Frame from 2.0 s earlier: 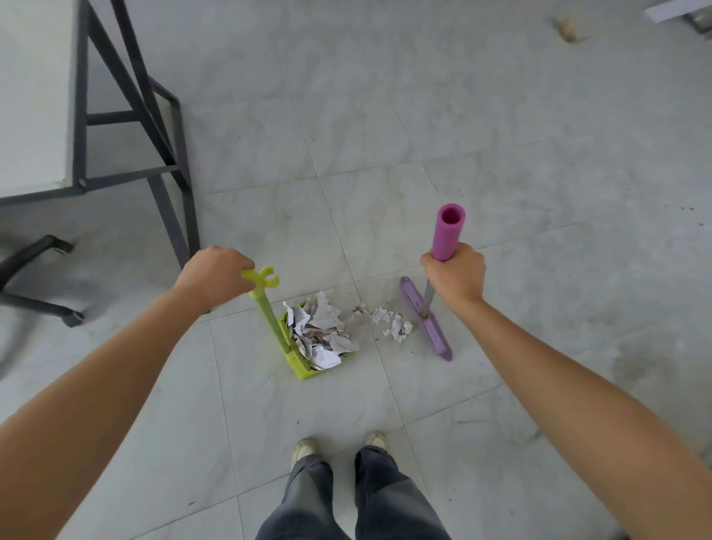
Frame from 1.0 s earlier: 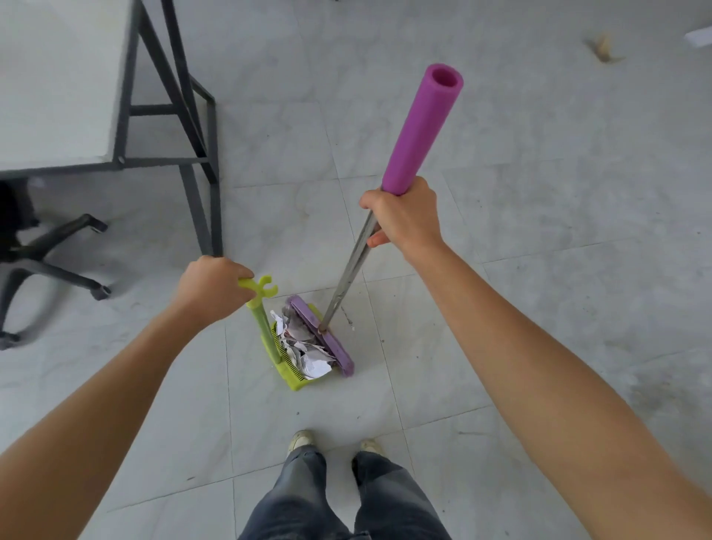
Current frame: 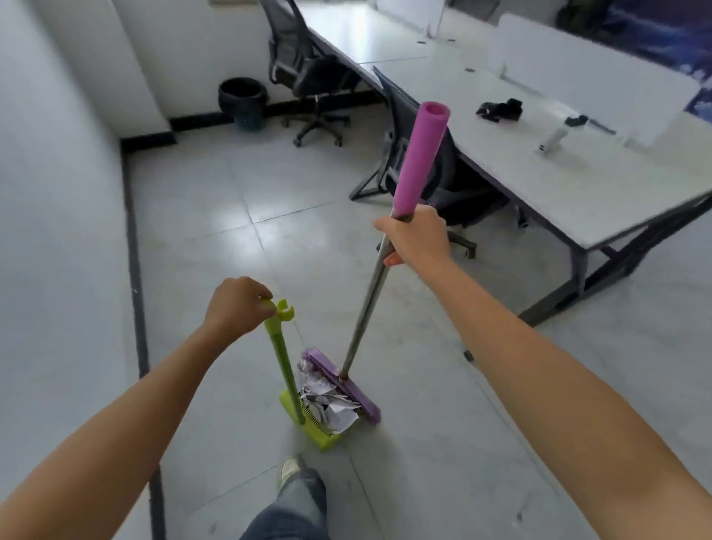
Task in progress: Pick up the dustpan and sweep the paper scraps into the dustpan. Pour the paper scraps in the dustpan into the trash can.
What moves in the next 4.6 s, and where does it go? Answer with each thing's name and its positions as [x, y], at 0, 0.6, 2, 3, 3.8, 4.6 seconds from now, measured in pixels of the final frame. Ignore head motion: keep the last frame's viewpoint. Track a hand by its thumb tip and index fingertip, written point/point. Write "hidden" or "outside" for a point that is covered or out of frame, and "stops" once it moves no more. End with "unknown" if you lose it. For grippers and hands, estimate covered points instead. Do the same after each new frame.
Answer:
green long-handled dustpan: [300, 416] [179, 251] [196, 54] [190, 4] outside outside
purple broom with pink grip: [376, 284] [216, 140] outside outside outside outside
pile of white paper scraps: [326, 401] [211, 260] [211, 74] [204, 24] outside outside
left hand: [271, 306]/[270, 295] [153, 178]/[154, 178] [172, 13]/[170, 15] outside outside outside
right hand: [377, 223]/[385, 230] [211, 97]/[219, 100] outside outside outside outside

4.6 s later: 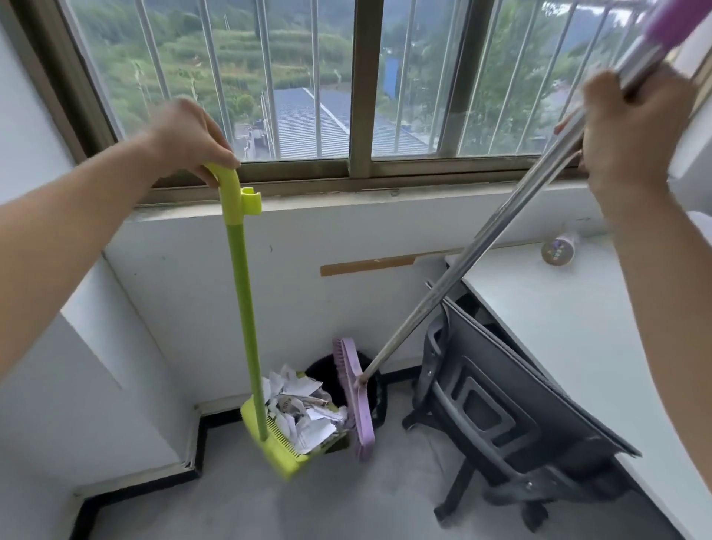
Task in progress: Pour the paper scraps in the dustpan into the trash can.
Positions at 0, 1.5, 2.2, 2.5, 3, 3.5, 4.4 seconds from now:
green long-handled dustpan: [264, 429] [286, 378] [292, 372] [290, 364] [295, 369] [288, 348] [309, 349]
purple broom with pink grip: [489, 234] [492, 305] [437, 384] [437, 379] [435, 377] [435, 371] [444, 350]
pile of white paper scraps: [301, 410] [317, 369] [323, 362] [321, 356] [327, 361] [320, 346] [342, 348]
left hand: [236, 169]/[229, 159] [316, 196]/[313, 195] [298, 190]/[298, 178] [292, 183]/[281, 178] [318, 253]/[313, 238] [340, 229]/[341, 208] [359, 215]/[353, 194]
right hand: [598, 66]/[601, 97] [522, 203]/[517, 231] [444, 336]/[455, 352] [441, 337]/[449, 350] [441, 338]/[450, 353] [444, 339]/[450, 353] [450, 326]/[460, 336]

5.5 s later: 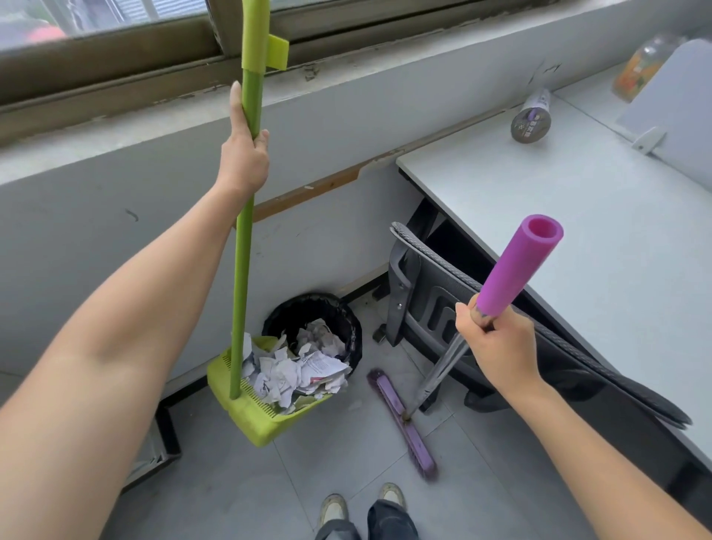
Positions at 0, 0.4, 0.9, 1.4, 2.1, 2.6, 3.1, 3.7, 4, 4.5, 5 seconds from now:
green long-handled dustpan: [236, 390] [236, 392] [251, 387] [265, 387] [271, 385] [262, 388] [270, 400] [273, 409] [279, 413] [330, 399] [340, 412]
purple broom with pink grip: [452, 354] [453, 358] [457, 363] [463, 365] [467, 363] [461, 360] [456, 377] [477, 400] [474, 405] [496, 408] [529, 446]
pile of white paper scraps: [294, 371] [294, 365] [302, 360] [297, 356] [313, 356] [316, 362] [318, 368] [333, 378] [334, 383] [361, 391] [321, 339]
left hand: [262, 130]/[233, 80] [268, 134]/[238, 84] [263, 135]/[231, 84] [262, 122]/[229, 68] [270, 120]/[242, 69] [301, 137]/[280, 84] [429, 208]/[439, 155] [440, 203]/[449, 152] [435, 191]/[441, 136] [457, 292]/[468, 252] [478, 306]/[495, 266]
right hand: [456, 307]/[479, 334] [459, 310]/[482, 337] [464, 313]/[486, 341] [469, 315]/[493, 345] [471, 312]/[494, 341] [461, 312]/[478, 332] [455, 321]/[478, 349] [475, 350]/[495, 376] [475, 351]/[492, 374] [491, 358]/[514, 384] [542, 403]/[546, 426]

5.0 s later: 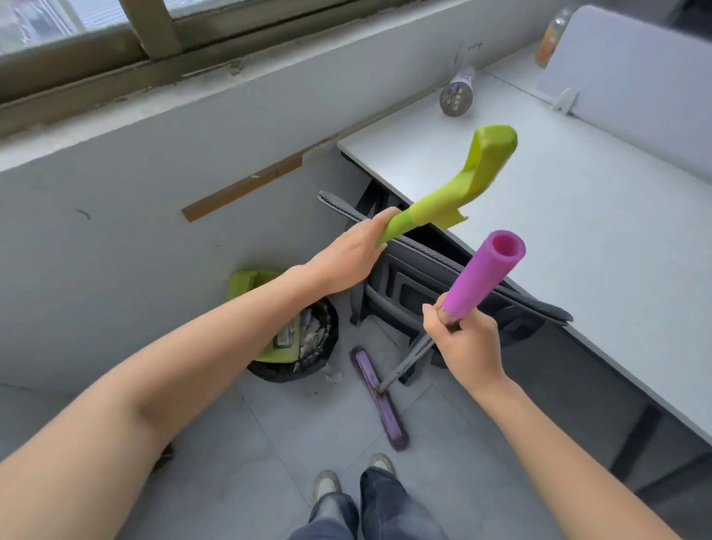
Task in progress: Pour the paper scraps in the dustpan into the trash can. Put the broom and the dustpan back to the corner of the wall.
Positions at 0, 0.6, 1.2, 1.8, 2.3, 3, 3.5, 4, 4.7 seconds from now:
green long-handled dustpan: [273, 347] [282, 386] [268, 425] outside outside outside outside outside [107, 459]
purple broom with pink grip: [423, 345] [443, 400] [476, 427] [309, 519] outside outside outside outside [372, 434]
left hand: [382, 243]/[395, 207] [413, 261]/[429, 223] [305, 279]/[283, 231] outside outside outside outside outside [97, 154]/[123, 140]
right hand: [426, 306]/[440, 330] [450, 366]/[460, 382] [480, 380]/[483, 385] [292, 482]/[317, 492] outside outside outside outside [357, 400]/[374, 397]

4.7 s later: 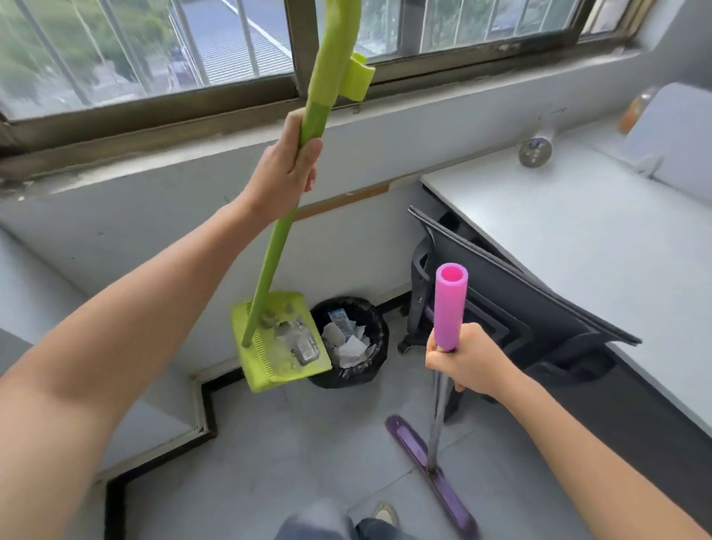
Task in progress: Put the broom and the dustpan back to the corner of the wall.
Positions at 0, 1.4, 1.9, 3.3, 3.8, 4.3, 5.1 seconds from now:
green long-handled dustpan: [258, 340] [328, 260] [327, 262] [336, 275] [332, 290] [343, 314] [357, 309]
purple broom with pink grip: [441, 390] [489, 304] [494, 308] [477, 325] [468, 330] [484, 374] [577, 478]
left hand: [318, 134]/[321, 132] [472, 149]/[473, 142] [476, 144]/[479, 135] [469, 214]/[476, 201] [475, 255]/[486, 240] [491, 278]/[504, 260] [394, 453]/[421, 467]
right hand: [432, 357]/[446, 361] [487, 283]/[494, 294] [497, 289]/[497, 299] [482, 299]/[490, 311] [469, 303]/[476, 313] [487, 348]/[493, 357] [603, 467]/[591, 462]

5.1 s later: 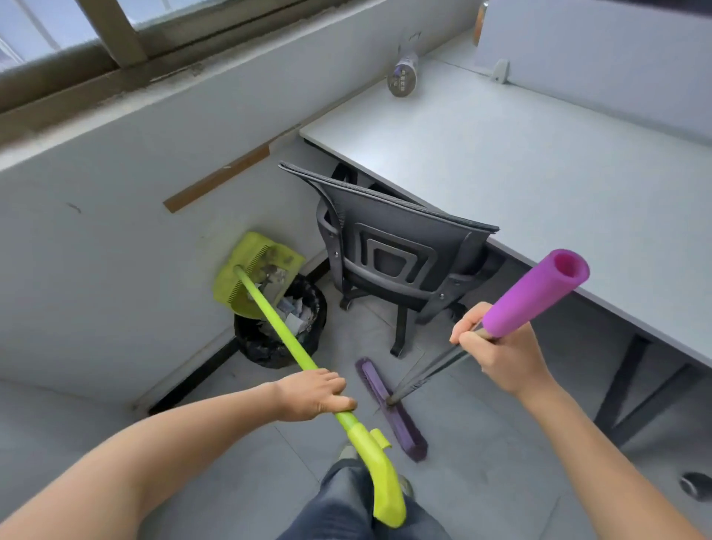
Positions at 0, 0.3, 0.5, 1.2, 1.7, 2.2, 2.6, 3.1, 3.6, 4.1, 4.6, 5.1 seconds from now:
green long-handled dustpan: [247, 278] [237, 291] [245, 290] [249, 297] [252, 313] [211, 329] [179, 418] outside outside outside outside outside
purple broom with pink grip: [451, 356] [460, 357] [460, 358] [470, 372] [469, 437] [472, 457] [450, 460] [399, 477] [292, 528] outside outside outside
left hand: [323, 398]/[348, 400] [303, 424]/[341, 425] [326, 409]/[356, 417] [339, 432]/[355, 431] [312, 497]/[320, 494] [301, 454]/[316, 452] [271, 452]/[296, 471] outside outside outside outside outside
right hand: [464, 339]/[461, 340] [475, 338]/[471, 343] [473, 335]/[468, 339] [477, 345]/[473, 348] [484, 416]/[483, 420] [485, 427]/[487, 436] [450, 426]/[456, 432] [376, 436]/[382, 434] [232, 507]/[234, 502] outside outside outside

